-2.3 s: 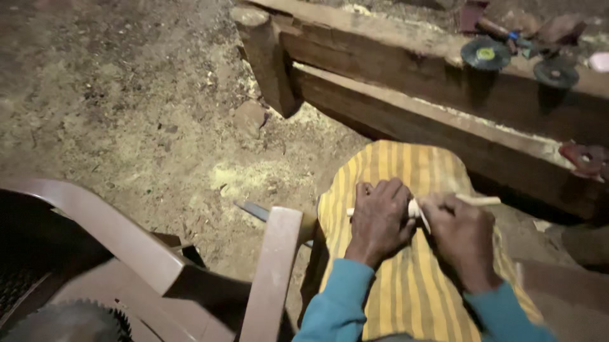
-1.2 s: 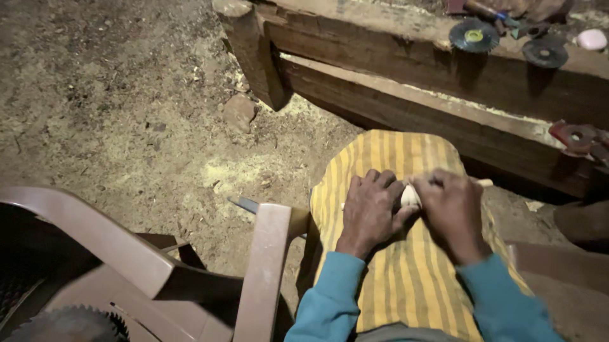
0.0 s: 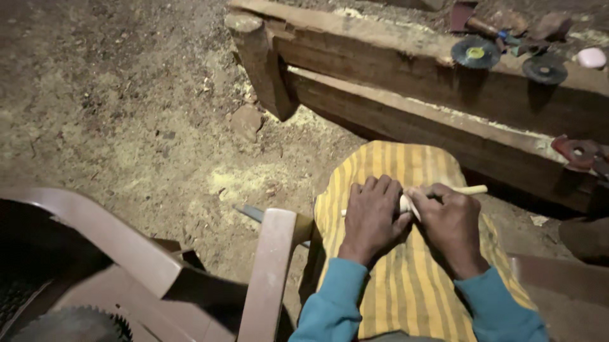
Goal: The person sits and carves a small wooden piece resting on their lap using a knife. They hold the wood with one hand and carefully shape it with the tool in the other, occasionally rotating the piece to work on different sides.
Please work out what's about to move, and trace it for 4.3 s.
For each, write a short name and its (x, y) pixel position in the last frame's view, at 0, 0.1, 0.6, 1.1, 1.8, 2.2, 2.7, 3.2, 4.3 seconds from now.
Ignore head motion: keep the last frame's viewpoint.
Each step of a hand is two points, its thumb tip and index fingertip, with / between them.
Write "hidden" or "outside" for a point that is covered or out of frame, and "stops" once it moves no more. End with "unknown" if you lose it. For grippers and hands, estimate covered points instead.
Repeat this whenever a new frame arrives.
folded brown sandpaper: (414, 207) (414, 206) (416, 217) (417, 208) (418, 201) (419, 198) (420, 208) (417, 194) (418, 217)
right hand: (411, 191)/(420, 193) (412, 192)/(420, 191) (417, 203)/(421, 201) (419, 193)/(426, 194) (419, 185)/(424, 185) (418, 181)/(430, 187) (420, 193)/(430, 191) (419, 177)/(426, 184) (417, 202)/(426, 205)

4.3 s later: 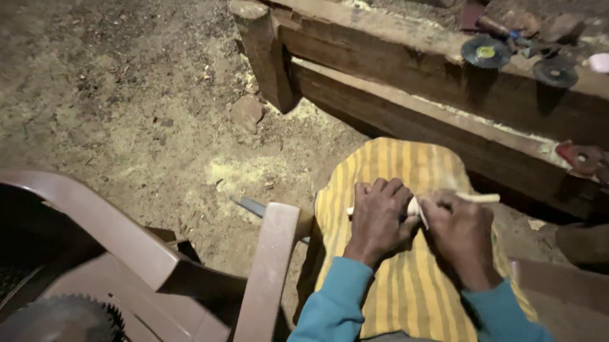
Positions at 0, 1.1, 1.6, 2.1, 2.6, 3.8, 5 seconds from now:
turned wooden spindle: (415, 206) (419, 202) (416, 206) (419, 201) (419, 202) (416, 200) (426, 161)
folded brown sandpaper: (422, 215) (423, 199) (424, 214) (424, 202) (424, 203) (424, 208) (500, 186)
left hand: (418, 220)/(409, 202) (415, 213)/(407, 192) (419, 215)/(410, 201) (418, 216)/(410, 199) (415, 215)/(408, 194) (417, 213)/(407, 193) (407, 163)/(426, 167)
right hand: (422, 200)/(431, 203) (424, 183)/(427, 186) (424, 201)/(431, 204) (424, 186)/(435, 193) (422, 184)/(433, 195) (423, 190)/(432, 191) (504, 183)/(495, 176)

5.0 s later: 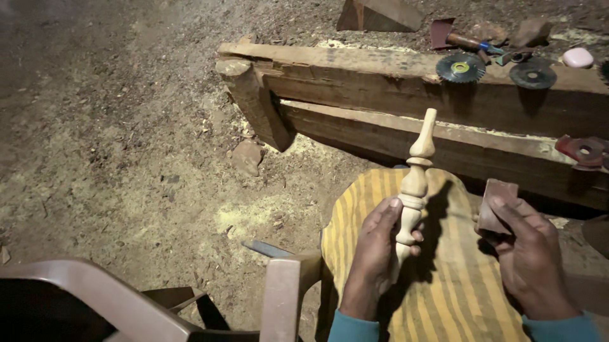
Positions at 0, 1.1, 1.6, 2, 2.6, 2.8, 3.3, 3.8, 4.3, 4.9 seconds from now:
turned wooden spindle: (413, 195) (419, 226) (416, 229) (414, 231) (418, 232) (416, 234) (416, 231) (416, 232) (417, 236) (419, 238)
folded brown sandpaper: (497, 205) (443, 224) (438, 229) (430, 213) (428, 220) (435, 230) (418, 215) (425, 220) (431, 230) (427, 230)
left hand: (394, 200)/(415, 200) (426, 241)/(407, 229) (425, 243)/(408, 232) (425, 241)/(410, 234) (423, 238)/(410, 227) (421, 242)/(409, 232) (418, 240)/(409, 228) (420, 243)/(405, 226) (423, 246)/(408, 233) (423, 248)/(410, 234)
right hand: (499, 203)/(490, 195) (438, 227)/(435, 210) (437, 234)/(429, 213) (434, 227)/(427, 214) (428, 226)/(419, 210) (435, 233)/(426, 215) (423, 223)/(414, 207) (430, 230)/(423, 209) (426, 233)/(420, 215) (429, 231)/(420, 214)

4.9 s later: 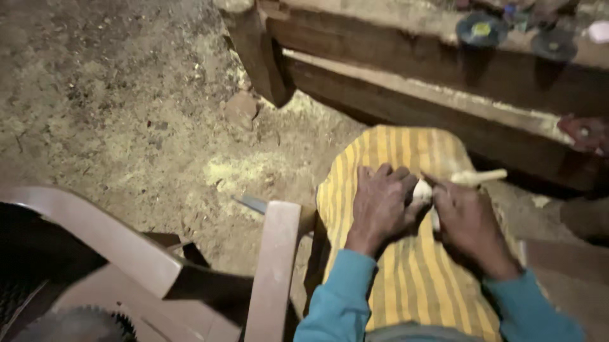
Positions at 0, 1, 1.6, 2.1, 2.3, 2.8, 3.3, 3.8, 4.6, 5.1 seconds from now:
folded brown sandpaper: (431, 184) (424, 171) (427, 176) (424, 176) (422, 165) (421, 173) (425, 188) (418, 173) (425, 186) (421, 173)
left hand: (426, 200)/(414, 187) (417, 191)/(411, 182) (420, 194)/(415, 173) (418, 192)/(413, 174) (416, 189)/(418, 171) (420, 202)/(409, 181) (419, 201)/(407, 184) (418, 198)/(414, 180) (420, 199)/(417, 175) (419, 195)/(416, 175)

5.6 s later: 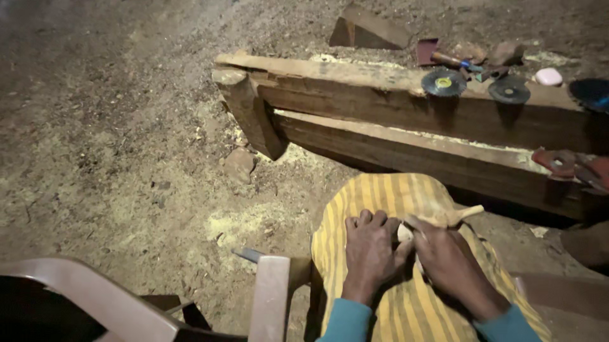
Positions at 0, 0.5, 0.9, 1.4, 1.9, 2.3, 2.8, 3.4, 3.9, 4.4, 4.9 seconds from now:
folded brown sandpaper: (411, 228) (408, 227) (410, 226) (408, 226) (405, 227) (409, 227) (405, 218) (403, 219) (411, 226) (407, 226) (402, 212)
left hand: (412, 242)/(397, 229) (410, 246)/(399, 228) (411, 245)/(400, 226) (411, 248)/(402, 229) (408, 246)/(397, 233) (410, 245)/(399, 228) (406, 237)/(401, 221) (409, 238)/(397, 224) (412, 245)/(403, 231) (411, 246)/(401, 233) (399, 246)/(400, 216)
right hand: (410, 228)/(404, 209) (418, 234)/(408, 221) (416, 231)/(407, 217) (413, 236)/(405, 224) (416, 236)/(407, 222) (417, 234)/(406, 217) (412, 221)/(405, 211) (411, 227)/(404, 216) (417, 229)/(407, 216) (416, 238)/(405, 224) (411, 230)/(404, 218)

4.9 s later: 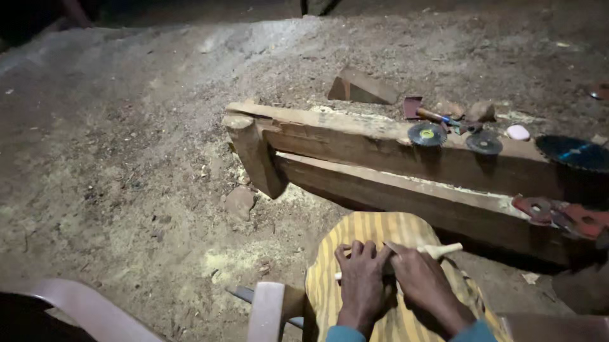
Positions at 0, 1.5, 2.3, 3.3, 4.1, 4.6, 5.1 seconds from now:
turned wooden spindle: (392, 263) (384, 261) (389, 265) (391, 268) (388, 224) (378, 226) (381, 227)
folded brown sandpaper: (391, 248) (386, 254) (390, 261) (394, 261) (483, 230) (448, 240) (438, 244)
left hand: (388, 281)/(388, 251) (387, 275)/(378, 257) (393, 280)/(383, 266) (392, 278)/(384, 266) (396, 241)/(390, 236) (365, 231)/(386, 231) (374, 235)/(383, 225)
right hand: (399, 266)/(393, 255) (392, 262)/(382, 251) (400, 263)/(388, 249) (398, 263)/(387, 257) (497, 231)/(480, 218) (454, 247)/(452, 231) (444, 247)/(444, 237)

